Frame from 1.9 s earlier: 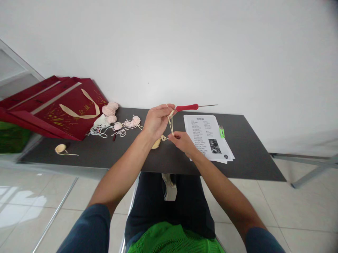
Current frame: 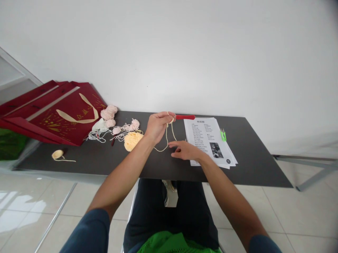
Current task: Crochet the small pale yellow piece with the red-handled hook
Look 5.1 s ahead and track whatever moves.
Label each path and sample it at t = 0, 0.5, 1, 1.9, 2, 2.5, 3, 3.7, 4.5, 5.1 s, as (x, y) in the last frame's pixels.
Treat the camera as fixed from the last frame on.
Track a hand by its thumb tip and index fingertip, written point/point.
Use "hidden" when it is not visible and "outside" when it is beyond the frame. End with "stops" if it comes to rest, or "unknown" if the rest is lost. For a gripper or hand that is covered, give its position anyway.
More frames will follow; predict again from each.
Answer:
red-handled crochet hook: (185, 117) (189, 119) (187, 121) (186, 124) (186, 124) (190, 124) (188, 124) (190, 126) (186, 131) (182, 134)
left hand: (175, 117)/(174, 116) (179, 120)/(179, 119) (176, 122)/(176, 117) (176, 125)/(173, 115) (176, 125)/(172, 114) (174, 124)/(172, 115) (175, 126)/(173, 117) (174, 124)/(171, 117) stops
right hand: (172, 155)/(168, 145) (182, 118)/(182, 118) (182, 120)/(183, 119) (182, 122)/(182, 122) (182, 122)/(182, 122) (183, 123)/(186, 123) (183, 123)/(185, 123) (182, 126)/(185, 125) (179, 130)/(179, 128) (176, 132)/(175, 127)

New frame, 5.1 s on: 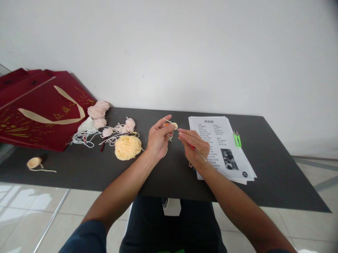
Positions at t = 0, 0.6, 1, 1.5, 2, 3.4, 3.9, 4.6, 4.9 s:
red-handled crochet hook: (189, 143) (199, 131) (198, 135) (204, 131) (197, 129) (194, 138) (202, 130) (201, 133) (200, 134)
small pale yellow crochet piece: (174, 126) (176, 131) (175, 131) (175, 135) (176, 130) (176, 129) (176, 131) (171, 135) (169, 138)
left hand: (176, 126)/(171, 116) (179, 129)/(175, 116) (175, 130)/(173, 116) (177, 134)/(179, 120) (178, 130)/(176, 127) (178, 128)/(174, 114) (179, 131)/(176, 115) (173, 135)/(178, 124) (170, 138)/(177, 128)
right hand: (179, 139)/(179, 134) (189, 130)/(195, 128) (187, 134)/(193, 133) (193, 131)/(201, 130) (192, 128)/(195, 127) (185, 136)/(186, 131) (194, 130)/(197, 129) (191, 133)/(194, 133) (191, 135)/(194, 133)

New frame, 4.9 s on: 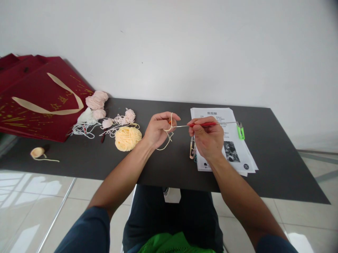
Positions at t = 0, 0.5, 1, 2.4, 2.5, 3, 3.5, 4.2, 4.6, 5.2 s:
red-handled crochet hook: (203, 124) (198, 120) (193, 124) (194, 122) (194, 122) (194, 121) (194, 122) (194, 123) stops
small pale yellow crochet piece: (170, 129) (177, 124) stops
left hand: (171, 128)/(179, 119) (183, 124)/(182, 116) (184, 123)/(178, 122) (185, 122)/(181, 113) (183, 122)/(181, 113) (182, 122)/(182, 113) (181, 127)/(181, 113) (182, 123)/(179, 111) (182, 122)/(178, 111) (182, 122)/(176, 106)
right hand: (193, 125)/(197, 124) (196, 119)/(196, 119) (187, 123)/(190, 121) (189, 120)/(190, 120) (190, 120)/(190, 120) (191, 119)/(191, 121) (191, 119)/(189, 120) (190, 121)/(190, 120) (190, 120)/(189, 120) (190, 121)/(192, 120)

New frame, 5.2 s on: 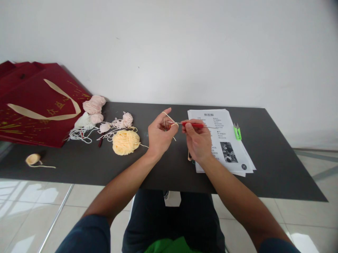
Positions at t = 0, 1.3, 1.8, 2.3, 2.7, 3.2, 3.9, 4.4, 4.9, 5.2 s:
red-handled crochet hook: (193, 124) (193, 135) (194, 128) (188, 138) (197, 125) (197, 130) (202, 123) (192, 123) (193, 123) (188, 135)
left hand: (178, 124)/(172, 109) (172, 120)/(166, 112) (172, 119)/(165, 111) (174, 121)/(169, 111) (179, 124)/(174, 110) (173, 125)/(173, 111) (178, 128)/(177, 121) (177, 124)/(176, 121) (178, 123)/(173, 109) (177, 120)/(171, 109)
right hand: (185, 123)/(188, 122) (183, 131)/(183, 130) (184, 126)/(188, 124) (178, 133)/(178, 129) (187, 124)/(189, 123) (187, 128)/(188, 127) (193, 122)/(197, 123) (188, 121)/(188, 122) (186, 122)/(187, 121) (180, 132)/(179, 125)

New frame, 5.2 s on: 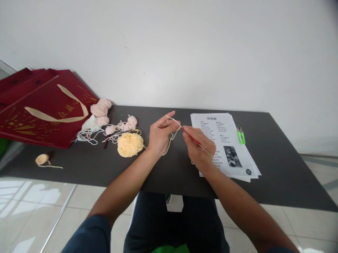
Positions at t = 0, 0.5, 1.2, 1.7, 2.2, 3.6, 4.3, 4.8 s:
red-handled crochet hook: (192, 138) (196, 129) (204, 130) (203, 129) (196, 127) (202, 131) stops
small pale yellow crochet piece: (177, 125) (178, 127) (174, 129) (173, 134) (178, 128) (175, 128) stops
left hand: (181, 124)/(175, 113) (180, 125)/(178, 113) (178, 128)/(178, 114) (174, 132)/(180, 125) (183, 129)/(182, 120) (177, 127)/(175, 116) stops
right hand: (184, 135)/(183, 129) (189, 129)/(190, 125) (193, 129)/(197, 128) (196, 129)/(199, 128) (193, 126)/(192, 125) (192, 129)/(196, 129) stops

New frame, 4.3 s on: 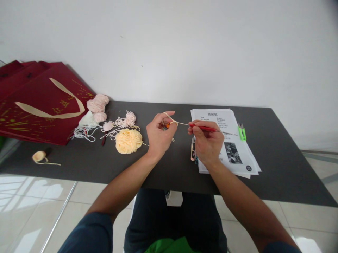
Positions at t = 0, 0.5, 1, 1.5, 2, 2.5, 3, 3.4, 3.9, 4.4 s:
red-handled crochet hook: (203, 128) (203, 126) (202, 132) (199, 122) (200, 123) (204, 129) (194, 139) (191, 136) (202, 126) (206, 125)
left hand: (176, 122)/(174, 112) (177, 123)/(174, 112) (177, 122)/(174, 112) (180, 124)/(177, 113) (180, 124)/(177, 113) (178, 123)/(176, 113) (175, 120)/(171, 113) (176, 119)/(174, 110) (182, 124)/(180, 111) (178, 126)/(180, 116)
right hand: (192, 125)/(196, 126) (194, 124)/(197, 124) (192, 130)/(194, 129) (195, 120)/(196, 120) (195, 121)/(196, 121) (194, 126)/(197, 126) (184, 136)/(183, 131) (183, 134)/(183, 129) (192, 124)/(195, 123) (194, 125)/(197, 124)

